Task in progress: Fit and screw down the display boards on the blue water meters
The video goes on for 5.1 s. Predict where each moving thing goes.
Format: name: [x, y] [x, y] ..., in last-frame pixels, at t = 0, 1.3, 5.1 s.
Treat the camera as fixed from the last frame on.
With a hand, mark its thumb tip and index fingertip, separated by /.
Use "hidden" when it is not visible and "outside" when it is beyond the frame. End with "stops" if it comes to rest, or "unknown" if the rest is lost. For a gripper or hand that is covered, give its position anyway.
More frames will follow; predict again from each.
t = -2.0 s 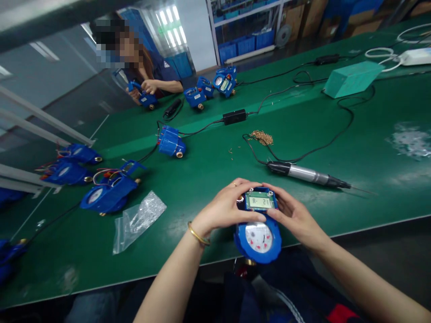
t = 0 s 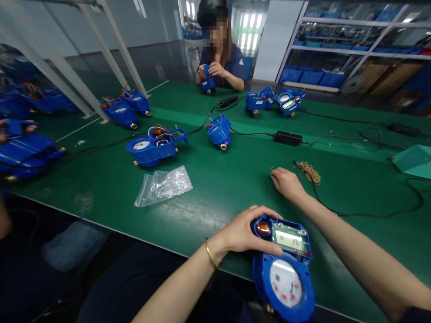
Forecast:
left hand: [286, 258]/[284, 222] [288, 260]/[272, 221] [286, 254]/[280, 218]
right hand: [266, 173]/[268, 175] [266, 221]/[276, 225] unknown

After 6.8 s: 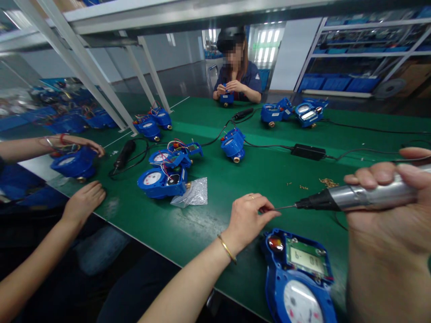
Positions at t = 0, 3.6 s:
blue water meter with display board: [299, 280] [304, 294]
silver and black electric screwdriver: [369, 195] outside
left hand: [282, 214]/[274, 215] [311, 306]/[285, 264]
right hand: [402, 180]/[411, 158] outside

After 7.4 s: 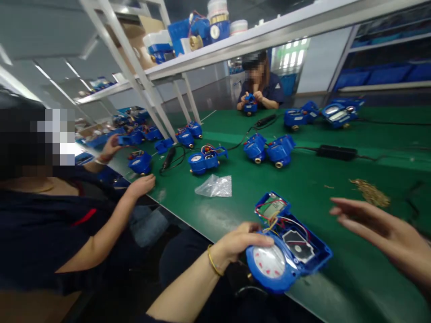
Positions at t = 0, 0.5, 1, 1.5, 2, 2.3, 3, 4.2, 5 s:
blue water meter with display board: [288, 253] [337, 267] [317, 245] [322, 245] [322, 244] [324, 243] [326, 243] [328, 242] [330, 244]
left hand: [274, 244]/[271, 239] [331, 259]/[311, 249] [311, 242]/[296, 238] [316, 215]/[316, 230] [334, 212]/[324, 222] [331, 213]/[317, 220] [324, 212]/[317, 214] [331, 216]/[320, 218] [335, 216]/[321, 218]

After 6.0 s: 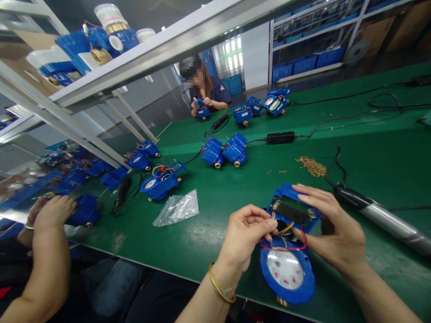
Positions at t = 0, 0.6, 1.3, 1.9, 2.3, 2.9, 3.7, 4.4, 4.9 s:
left hand: [283, 222]/[271, 222] [278, 218]/[271, 224] [274, 218]/[269, 222] [279, 218]/[272, 224] [282, 219]/[272, 223] [281, 218]/[272, 226] [275, 218]/[273, 223] [278, 221]/[266, 213] [282, 231]/[273, 194]
right hand: [288, 223]/[299, 199] [290, 225]/[301, 200] [288, 226]/[299, 199] [288, 227]/[300, 199] [287, 226]/[298, 198] [287, 227]/[299, 199] [287, 225]/[294, 196] [287, 230]/[286, 195] [324, 227]/[329, 189]

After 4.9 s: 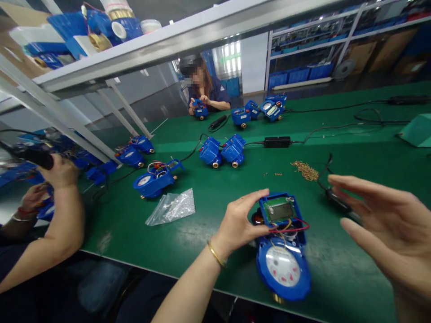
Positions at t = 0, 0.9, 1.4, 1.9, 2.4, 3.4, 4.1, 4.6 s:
left hand: [280, 230]/[274, 194] [270, 217]/[270, 196] [269, 216]/[272, 194] [267, 217]/[269, 196] [265, 218]/[263, 191] [269, 221]/[254, 197] [279, 222]/[265, 200] [281, 222]/[266, 199]
right hand: [323, 225]/[329, 190] [283, 214]/[288, 233] [280, 216]/[281, 227] [278, 217]/[283, 231] [274, 217]/[279, 227] [273, 217]/[275, 226] [274, 219]/[280, 234] [286, 222]/[296, 220]

